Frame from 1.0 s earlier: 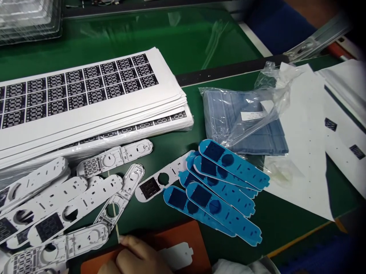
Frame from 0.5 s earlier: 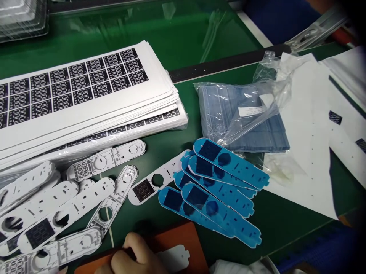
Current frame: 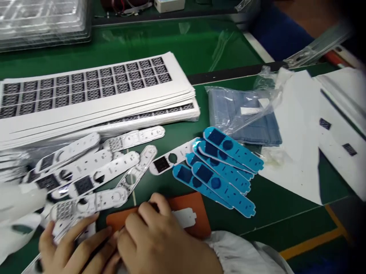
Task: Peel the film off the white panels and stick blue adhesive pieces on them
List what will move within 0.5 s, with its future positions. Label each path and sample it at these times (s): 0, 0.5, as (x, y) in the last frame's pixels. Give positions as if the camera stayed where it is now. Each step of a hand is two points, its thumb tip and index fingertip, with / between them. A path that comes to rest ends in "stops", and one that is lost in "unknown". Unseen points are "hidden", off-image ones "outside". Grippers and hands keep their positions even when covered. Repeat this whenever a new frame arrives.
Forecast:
left hand: (110, 241)/(115, 245) (109, 247)/(111, 237)
right hand: (127, 231)/(131, 238) (129, 224)/(126, 232)

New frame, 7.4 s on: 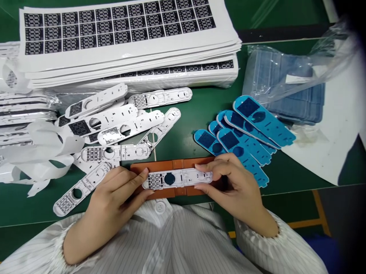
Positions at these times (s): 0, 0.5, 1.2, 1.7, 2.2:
left hand: (148, 187)/(151, 174) (149, 187)/(148, 180) (155, 189)/(151, 182) (150, 184)/(149, 175) (145, 186)/(151, 176)
right hand: (195, 181)/(213, 182) (196, 184)/(213, 181) (198, 178)/(223, 191) (200, 178)/(201, 175) (199, 183)/(188, 176)

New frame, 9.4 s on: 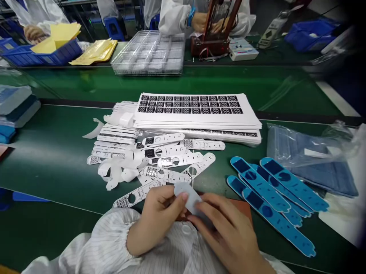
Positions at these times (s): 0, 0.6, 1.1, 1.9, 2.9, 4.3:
blue adhesive pieces with white backing: (196, 205) (205, 211) (212, 210) stops
left hand: (188, 192)/(183, 211) (183, 212)/(188, 206) (183, 212)/(189, 207) (176, 200)/(180, 194) (177, 211)/(177, 203) (130, 181)/(145, 168)
right hand: (197, 211)/(197, 204) (215, 219)/(203, 213) (254, 221)/(246, 212) (190, 204)/(183, 200) (187, 203)/(178, 199) (179, 192)/(173, 180)

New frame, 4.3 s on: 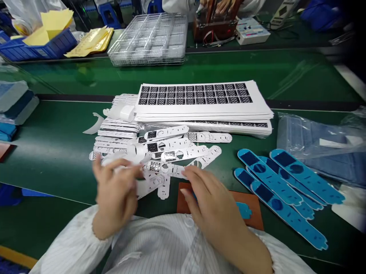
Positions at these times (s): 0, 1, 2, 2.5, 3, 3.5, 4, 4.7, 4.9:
white plastic panel: (170, 170) (225, 223) (219, 210) (218, 208) (218, 207) (218, 208) (217, 206) (253, 187) (285, 161)
left hand: (134, 177)/(148, 163) (193, 225)/(204, 197) (195, 211)/(197, 193) (194, 207)/(195, 190) (192, 204)/(196, 193) (192, 206)/(196, 194) (197, 203)/(197, 197) (194, 197)/(200, 182) (185, 195)/(195, 185)
right hand: (184, 187)/(178, 175) (257, 218)/(253, 220) (243, 219)/(241, 217) (240, 217)/(243, 220) (238, 216)/(250, 211) (238, 218)/(248, 207) (248, 209)/(250, 225) (273, 193)/(265, 185) (303, 167)/(300, 157)

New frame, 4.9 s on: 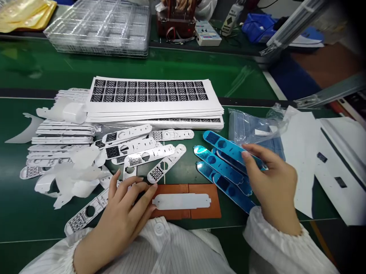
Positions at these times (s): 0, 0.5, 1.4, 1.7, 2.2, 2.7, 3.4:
white plastic panel: (232, 150) (230, 156) (230, 156) (234, 150) (221, 152) stops
left hand: (149, 199)/(158, 187) (148, 201)/(157, 193) (146, 199)/(156, 195) (146, 201)/(155, 197) (145, 205)/(153, 200) (143, 207)/(149, 204) (143, 208)/(149, 207)
right hand: (243, 154)/(241, 146) (205, 160)/(205, 153) (210, 154)/(198, 147) (207, 151)/(205, 139) (204, 172)/(195, 167) (171, 197)/(162, 199) (157, 196)/(152, 201)

